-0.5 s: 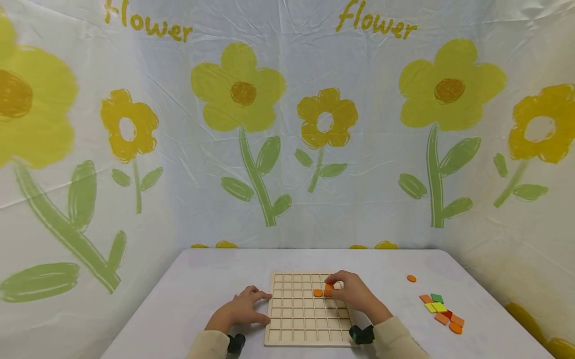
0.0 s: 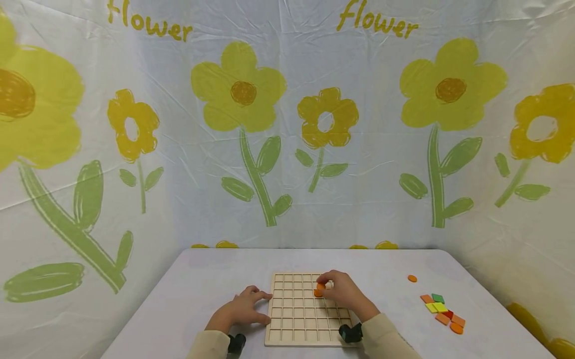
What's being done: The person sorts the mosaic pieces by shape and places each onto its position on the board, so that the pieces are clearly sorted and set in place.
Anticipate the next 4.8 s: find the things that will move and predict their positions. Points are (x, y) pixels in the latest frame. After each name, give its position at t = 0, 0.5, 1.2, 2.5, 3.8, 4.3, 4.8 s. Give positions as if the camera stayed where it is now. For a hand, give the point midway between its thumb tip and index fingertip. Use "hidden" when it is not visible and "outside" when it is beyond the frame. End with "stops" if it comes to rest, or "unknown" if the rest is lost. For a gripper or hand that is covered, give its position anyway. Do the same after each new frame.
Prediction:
orange round mosaic piece: (321, 287) (313, 288) (309, 292) stops
right hand: (320, 289) (312, 291) (308, 295) (320, 290) (371, 282) (385, 279) (398, 276)

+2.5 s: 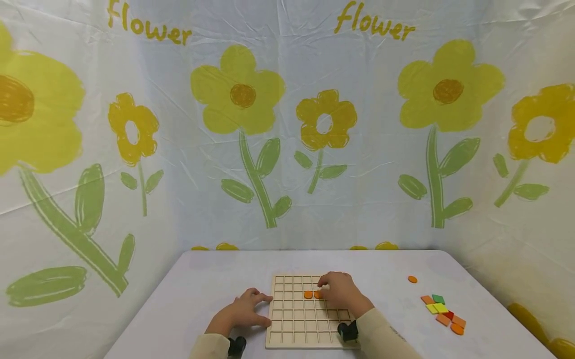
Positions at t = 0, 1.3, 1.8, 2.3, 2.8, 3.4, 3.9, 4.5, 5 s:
orange round mosaic piece: (412, 279) (412, 279) (412, 279) (412, 279) (412, 279) (410, 278) (408, 278) (397, 285) (386, 286)
right hand: (320, 291) (371, 283) (385, 280) (398, 277) (409, 280) (415, 283) (412, 285) (403, 289) (391, 289)

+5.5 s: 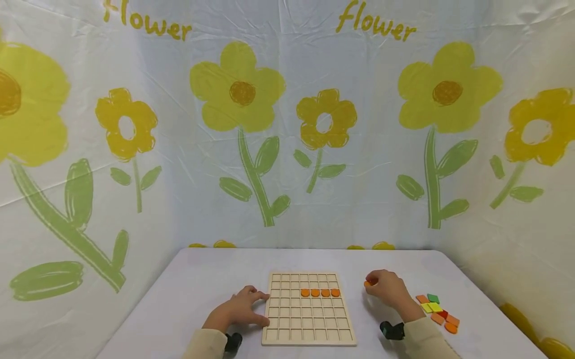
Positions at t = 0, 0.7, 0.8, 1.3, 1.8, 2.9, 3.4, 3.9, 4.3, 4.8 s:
orange round mosaic piece: (367, 284) (343, 282) (339, 283) (320, 285) (309, 288) (296, 289) stops
right hand: (370, 288) (342, 285) (338, 285) (320, 287) (310, 291) (295, 291) (295, 292) (295, 295) (295, 293) (307, 293)

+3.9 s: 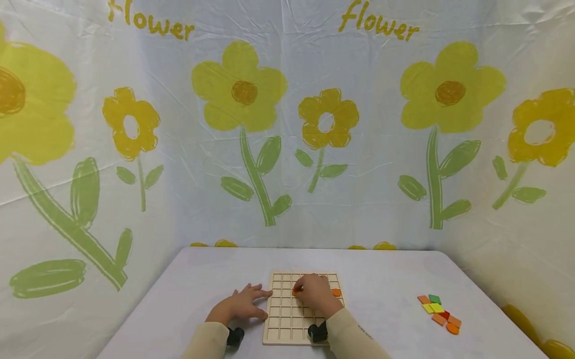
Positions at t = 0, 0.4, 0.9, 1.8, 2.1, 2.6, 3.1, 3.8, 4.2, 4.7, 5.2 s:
right hand: (296, 295) (296, 293) (308, 293) (340, 294) (355, 293) (379, 300) (403, 306) (437, 321) (451, 331) (452, 337) (446, 338)

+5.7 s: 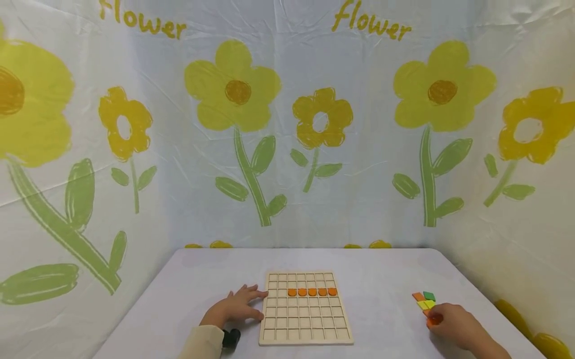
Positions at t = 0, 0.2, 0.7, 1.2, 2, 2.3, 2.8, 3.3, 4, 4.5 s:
orange round mosaic piece: (433, 321) (424, 317) (404, 310) (387, 302) (350, 289) (342, 287) (330, 286) (316, 285) (301, 287) (291, 289)
right hand: (430, 328) (421, 322) (402, 316) (386, 308) (350, 294) (341, 293) (328, 291) (314, 289) (299, 291) (290, 291)

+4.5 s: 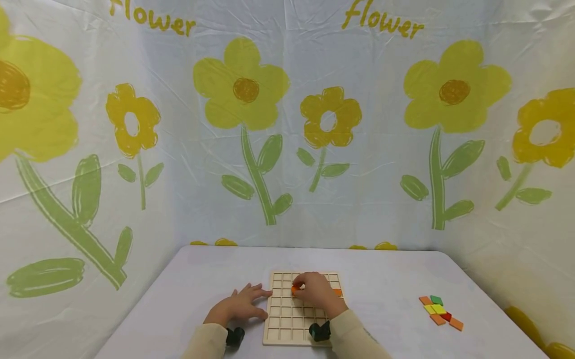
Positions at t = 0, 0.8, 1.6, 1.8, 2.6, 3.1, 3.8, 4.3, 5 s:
right hand: (294, 292) (287, 295) (286, 296) (286, 296) (301, 291) (321, 291) (354, 296) (380, 299) (410, 302)

